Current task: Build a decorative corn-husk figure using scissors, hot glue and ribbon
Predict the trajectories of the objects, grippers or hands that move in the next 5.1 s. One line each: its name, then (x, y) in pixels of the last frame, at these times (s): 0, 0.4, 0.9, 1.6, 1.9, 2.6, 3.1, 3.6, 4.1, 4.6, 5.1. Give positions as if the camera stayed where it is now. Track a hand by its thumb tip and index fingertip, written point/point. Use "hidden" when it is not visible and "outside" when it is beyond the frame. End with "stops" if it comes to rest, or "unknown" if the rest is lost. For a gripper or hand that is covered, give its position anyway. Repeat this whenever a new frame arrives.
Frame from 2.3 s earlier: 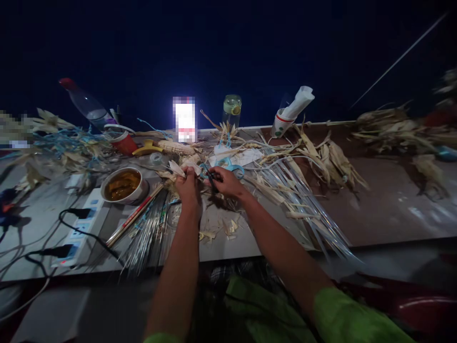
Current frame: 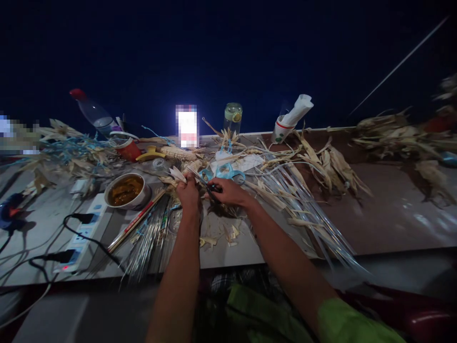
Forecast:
black-handled scissors: (208, 186) (208, 186) (209, 185) (218, 175) (225, 166) (224, 168) (227, 166) (235, 162) (236, 161) (232, 163) (226, 174)
small corn-husk flower figure: (182, 176) (183, 175) (186, 174) (186, 175) (193, 173) (197, 173) (196, 172) (200, 173) (203, 174) (189, 174) (186, 175)
left hand: (192, 171)/(192, 177) (192, 171)/(192, 180) (196, 172)/(194, 181) (199, 172)/(195, 180) (208, 172)/(203, 175) (209, 171)/(208, 173) (208, 172)/(208, 175) (214, 174)/(211, 176) (218, 177)/(215, 178) (203, 172)/(200, 175) (200, 172)/(198, 176)
right hand: (205, 196)/(207, 189) (207, 197)/(207, 190) (207, 195)/(208, 189) (210, 183)/(212, 174) (213, 175)/(220, 165) (215, 176)/(221, 165) (217, 172)/(224, 163) (223, 166)/(230, 159) (226, 164)/(233, 158) (223, 170)/(226, 164) (225, 183)/(221, 179)

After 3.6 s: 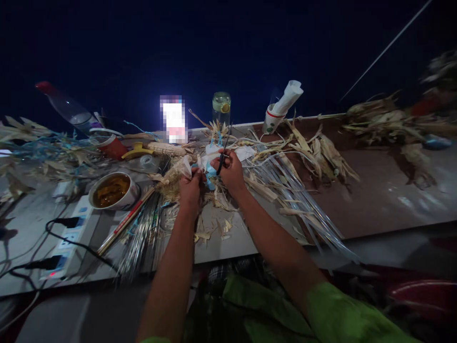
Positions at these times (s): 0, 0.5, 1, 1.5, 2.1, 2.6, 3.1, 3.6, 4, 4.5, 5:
black-handled scissors: (224, 155) (225, 155) (219, 157) (213, 169) (216, 172) (218, 173) (219, 173) (219, 175) (222, 174) (217, 165) (215, 169)
small corn-husk flower figure: (188, 169) (191, 170) (177, 170) (174, 172) (176, 171) (171, 173) (177, 169) stops
left hand: (202, 169)/(201, 171) (207, 172)/(204, 174) (191, 168)/(189, 171) (188, 168)/(186, 172) (190, 170)/(188, 172) (184, 168)/(182, 173) (190, 169)/(189, 173) (191, 170)/(192, 173) (191, 170)/(189, 173) (193, 170)/(192, 171) (195, 171)/(191, 171)
right hand: (211, 160)/(219, 153) (214, 158)/(222, 152) (211, 165)/(214, 158) (214, 178)/(211, 174) (215, 181)/(211, 175) (218, 182)/(216, 176) (220, 184)/(216, 179) (222, 186)/(217, 181) (224, 184)/(220, 179) (220, 179)/(219, 171) (220, 175)/(217, 166)

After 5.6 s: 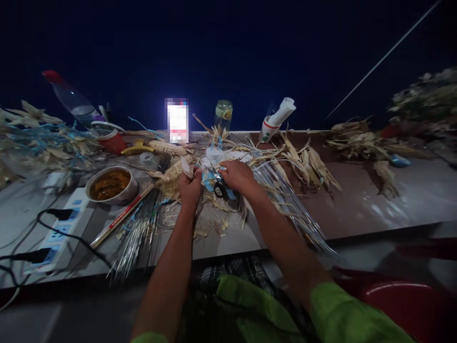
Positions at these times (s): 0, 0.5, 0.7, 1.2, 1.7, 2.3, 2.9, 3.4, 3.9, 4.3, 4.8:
black-handled scissors: (219, 184) (219, 184) (219, 184) (219, 184) (219, 184) (219, 184) (219, 184) (220, 181) (220, 168) (206, 176) (204, 179)
small corn-husk flower figure: (189, 169) (196, 167) (205, 163) (202, 163) (202, 164) (202, 169) (192, 169) (188, 171) (183, 171) stops
left hand: (201, 170)/(200, 171) (206, 173)/(204, 168) (206, 172)/(208, 172) (203, 169)/(200, 171) (205, 171)/(204, 169) (208, 171)/(204, 172) (201, 167)/(195, 170) (200, 168)/(200, 174) (197, 168)/(196, 172) (197, 168)/(194, 171) (193, 168)/(192, 175)
right hand: (218, 174)/(219, 170) (219, 160)/(219, 161) (225, 158)/(226, 160) (220, 164)/(221, 165) (217, 167)/(219, 168) (211, 167)/(210, 168) (216, 169)/(216, 170) (221, 187)/(223, 182) (222, 177)/(219, 170) (203, 184)/(203, 174) (204, 186)/(200, 177)

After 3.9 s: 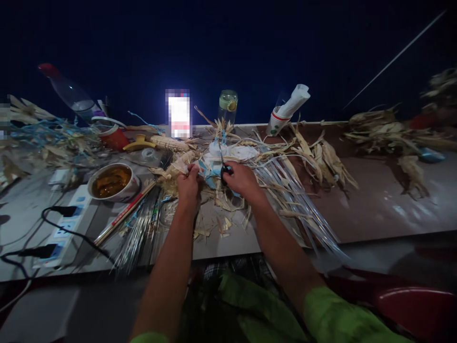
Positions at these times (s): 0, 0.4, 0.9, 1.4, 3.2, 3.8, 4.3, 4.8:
black-handled scissors: (223, 165) (208, 173) (206, 177) (217, 168) (231, 184) stops
small corn-husk flower figure: (184, 168) (185, 169) (183, 168) (182, 169) (212, 184) (214, 168) (220, 170) (224, 175)
left hand: (199, 165)/(198, 169) (198, 165)/(195, 167) (194, 165)/(193, 172) (196, 165)/(192, 167) (223, 184)/(218, 178) (211, 171)/(212, 167) (215, 176)/(218, 176) (218, 178)/(223, 175)
right hand: (225, 174)/(222, 167) (205, 182)/(205, 171) (206, 184)/(202, 174) (214, 175)/(216, 171) (223, 179)/(222, 182) (230, 162)/(230, 162) (229, 166)/(227, 167) (232, 170)/(229, 172)

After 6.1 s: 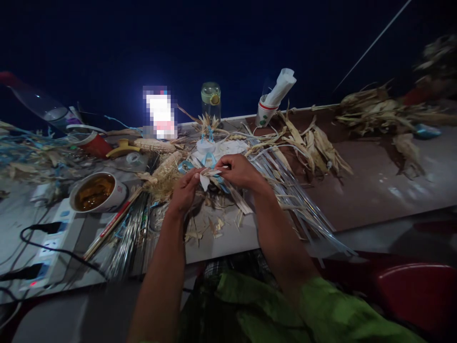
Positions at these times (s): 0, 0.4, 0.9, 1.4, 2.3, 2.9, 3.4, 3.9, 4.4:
small corn-husk flower figure: (207, 177) (210, 175) (212, 175) (208, 175) (194, 166) (187, 164) stops
left hand: (199, 174)/(205, 172) (204, 177)/(208, 171) (206, 177)/(208, 172) (202, 179)/(202, 174) (192, 177)/(189, 172) (187, 174)/(183, 175) (183, 172)/(181, 175) stops
right hand: (216, 172)/(215, 174) (216, 171)/(214, 172) (213, 171)/(214, 172) (211, 167)/(215, 170) (218, 152)/(217, 160) (232, 148)/(231, 149) (226, 155)/(224, 158) (236, 154)/(234, 154) (255, 151)/(250, 150)

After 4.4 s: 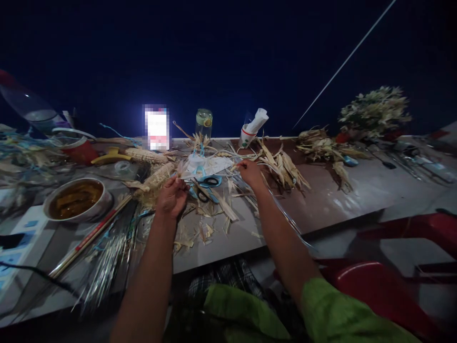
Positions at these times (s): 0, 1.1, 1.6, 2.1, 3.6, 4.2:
small corn-husk flower figure: (182, 173) (183, 175) (184, 174) (186, 175) (192, 177) (185, 177)
left hand: (181, 179)/(178, 181) (182, 180)/(177, 180) (184, 181)/(178, 180) (185, 182)/(181, 182) (189, 186)/(188, 181) (185, 182)/(179, 185)
right hand: (240, 167)/(236, 166) (231, 174)/(230, 177) (229, 169)/(226, 165) (203, 176)/(200, 177) (198, 167)/(198, 171) (213, 177)/(211, 178)

